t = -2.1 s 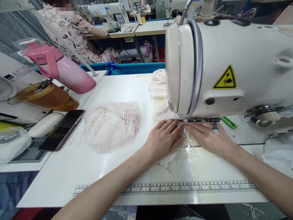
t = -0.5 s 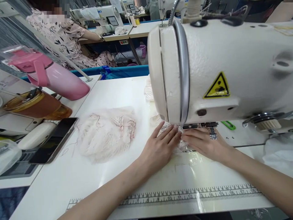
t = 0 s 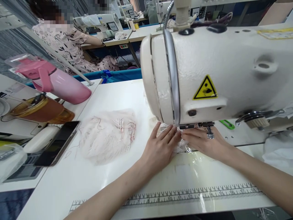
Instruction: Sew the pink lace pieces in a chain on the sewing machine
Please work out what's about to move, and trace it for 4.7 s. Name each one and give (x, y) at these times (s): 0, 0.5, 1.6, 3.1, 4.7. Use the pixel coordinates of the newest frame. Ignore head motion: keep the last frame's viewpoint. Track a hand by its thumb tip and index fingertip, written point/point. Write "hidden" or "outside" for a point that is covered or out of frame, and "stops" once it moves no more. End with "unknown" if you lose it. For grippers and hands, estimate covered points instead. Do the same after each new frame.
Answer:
pale pink lace piece: (178, 138) (177, 138) (172, 134) (171, 132) (167, 129)
left hand: (176, 145)/(181, 133) (174, 145)/(183, 135) (174, 144)/(177, 132) (173, 140)/(176, 140) (173, 150)/(173, 149)

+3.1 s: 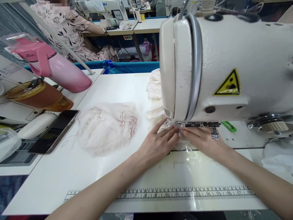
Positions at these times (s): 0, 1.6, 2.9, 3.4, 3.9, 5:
pale pink lace piece: (173, 130) (168, 127) (172, 133) (175, 133) (175, 132) (165, 121)
left hand: (175, 138)/(177, 138) (174, 147)/(174, 147) (174, 145)/(179, 130) (177, 144)/(180, 129) (177, 143)/(182, 130) (173, 137)/(174, 132)
right hand: (192, 133)/(182, 133) (182, 150)/(177, 152) (184, 146)/(180, 150) (189, 141)/(184, 147) (192, 135)/(190, 139) unknown

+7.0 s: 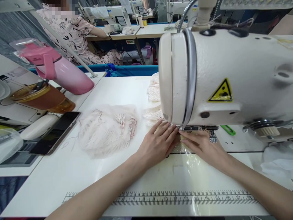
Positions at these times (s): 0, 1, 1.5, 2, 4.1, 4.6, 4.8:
pale pink lace piece: (108, 130) (108, 130) (108, 130) (114, 130) (172, 161) (172, 158) (173, 158)
left hand: (178, 141)/(179, 131) (179, 141)/(176, 127) (157, 134)/(158, 127) (104, 130)/(106, 132) (182, 152)/(186, 135) (182, 152)/(180, 134) (182, 151)/(180, 133)

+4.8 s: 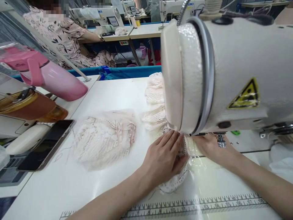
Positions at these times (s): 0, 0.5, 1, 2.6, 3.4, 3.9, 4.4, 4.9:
pale pink lace piece: (178, 164) (177, 162) (177, 161) (176, 144) (175, 141) (170, 139) (170, 136) (170, 136)
left hand: (187, 156)/(183, 137) (188, 156)/(184, 136) (188, 156)/(186, 138) (179, 156)/(183, 159) (184, 157)/(187, 154) (175, 156)/(181, 157) (169, 152)/(179, 149) (175, 152)/(183, 139)

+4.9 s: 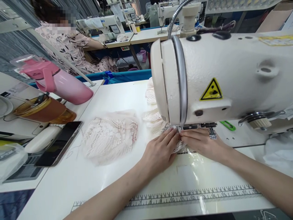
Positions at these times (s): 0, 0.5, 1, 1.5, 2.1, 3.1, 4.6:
left hand: (173, 147)/(180, 135) (176, 146)/(182, 135) (175, 143)/(182, 139) (164, 139)/(175, 138) (170, 144)/(178, 133) (174, 144)/(175, 132) (171, 143)/(177, 134)
right hand: (189, 139)/(182, 139) (193, 134)/(183, 136) (191, 136)/(182, 133) (191, 139)/(180, 137) (186, 139)/(179, 141) (188, 138)/(180, 138) (188, 138)/(179, 137)

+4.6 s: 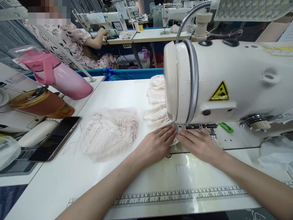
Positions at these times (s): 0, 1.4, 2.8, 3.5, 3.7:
left hand: (171, 143)/(178, 134) (176, 140)/(179, 132) (177, 141)/(183, 134) (176, 138)/(178, 131) (176, 137)/(177, 130)
right hand: (188, 138)/(179, 137) (191, 136)/(181, 136) (190, 136)/(183, 132) (183, 141)/(180, 131) (182, 141)/(180, 130)

